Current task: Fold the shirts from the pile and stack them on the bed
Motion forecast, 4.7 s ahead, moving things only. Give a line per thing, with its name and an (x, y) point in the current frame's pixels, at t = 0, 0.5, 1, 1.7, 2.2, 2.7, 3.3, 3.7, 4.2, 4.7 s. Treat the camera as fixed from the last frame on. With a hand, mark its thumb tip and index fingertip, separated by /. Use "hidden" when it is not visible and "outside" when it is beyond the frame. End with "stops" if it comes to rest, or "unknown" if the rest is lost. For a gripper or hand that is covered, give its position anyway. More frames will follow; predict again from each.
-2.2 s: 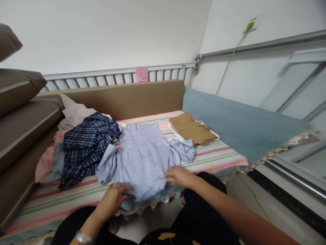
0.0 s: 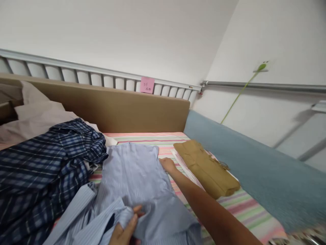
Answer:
light blue striped shirt: (137, 196) (134, 195) (128, 192) (139, 224) (141, 235) (144, 222) (141, 208) (142, 208) (134, 197) (144, 207)
right hand: (158, 157)/(160, 163) (158, 150)/(157, 150) (144, 148)/(144, 147) outside/(186, 231) outside outside outside (164, 205)/(163, 207) stops

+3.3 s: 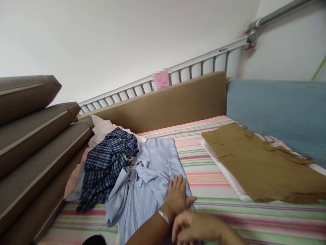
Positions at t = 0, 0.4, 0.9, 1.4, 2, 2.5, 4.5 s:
light blue striped shirt: (153, 187) (159, 189) (157, 181) (156, 188) (157, 195) (159, 196) (157, 201)
left hand: (195, 197)/(187, 179) (134, 176)/(134, 172) (144, 159)/(143, 157) (125, 165)/(119, 171) (115, 191)/(114, 180) (108, 177)/(107, 168) (100, 199)/(104, 185)
right hand: (179, 237)/(174, 237) (177, 191)/(177, 193) (176, 189)/(177, 191) (176, 190)/(176, 191) stops

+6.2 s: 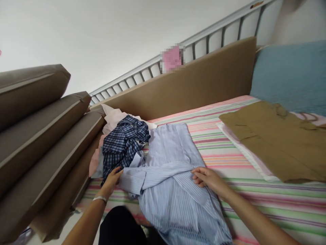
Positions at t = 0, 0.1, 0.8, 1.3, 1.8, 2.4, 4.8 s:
light blue striped shirt: (174, 180) (174, 179) (175, 180) (173, 181) (174, 179) (174, 173) (178, 162)
left hand: (124, 169)/(122, 166) (124, 174)/(121, 170) (118, 172)/(118, 166) (119, 200)/(126, 187) (115, 187)/(120, 181) (132, 124)/(130, 124) (180, 135)/(179, 130)
right hand: (194, 172)/(193, 174) (193, 172)/(192, 174) (194, 173)/(193, 174) (194, 173)/(192, 174) (192, 178)/(190, 180) (194, 186)/(191, 188) (204, 194)/(203, 195)

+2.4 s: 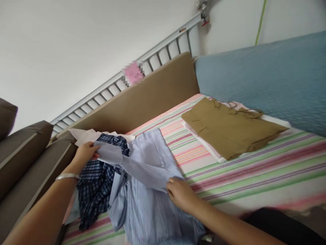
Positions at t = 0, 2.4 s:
light blue striped shirt: (150, 185) (155, 171)
left hand: (101, 146)/(99, 147) (154, 143)/(152, 138)
right hand: (171, 191)/(169, 193) (180, 195)/(180, 197)

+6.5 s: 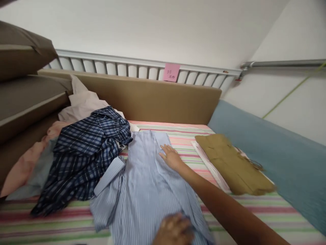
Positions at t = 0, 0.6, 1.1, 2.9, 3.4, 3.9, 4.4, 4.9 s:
light blue striped shirt: (150, 187) (151, 201) (148, 196) (157, 179) (162, 184) (169, 211) (172, 204) (170, 201)
left hand: outside/(191, 237) (94, 224)/(88, 213) (100, 202)/(99, 203) unknown
right hand: (160, 156)/(161, 148) (174, 224)/(169, 203) (174, 214)/(170, 197) (152, 139)/(151, 136) (137, 195)/(131, 185) (189, 159)/(182, 155) (210, 169)/(202, 169) (180, 170)/(183, 172)

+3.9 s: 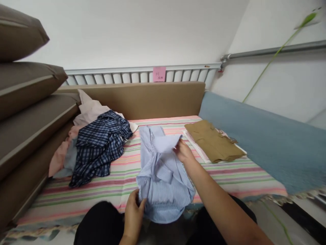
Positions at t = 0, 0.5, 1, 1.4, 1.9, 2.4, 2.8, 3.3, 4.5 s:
light blue striped shirt: (160, 174) (164, 171) (163, 171) (164, 170) (166, 168) (163, 169) (163, 172) (164, 169) (163, 173)
left hand: (144, 196)/(141, 189) (149, 192)/(147, 189) (145, 188)/(144, 185) (151, 190)/(152, 184) (152, 181)/(151, 170) (146, 178)/(143, 170) (148, 182)/(146, 174) (151, 179)/(152, 176) (153, 177)/(159, 173)
right hand: (172, 139)/(168, 137) (192, 146)/(188, 148) (171, 150)/(173, 152) (175, 134)/(176, 133) (171, 139)/(172, 136) (167, 168)/(163, 168) (159, 161)/(155, 158) (162, 178)/(159, 177) (166, 169)/(161, 170)

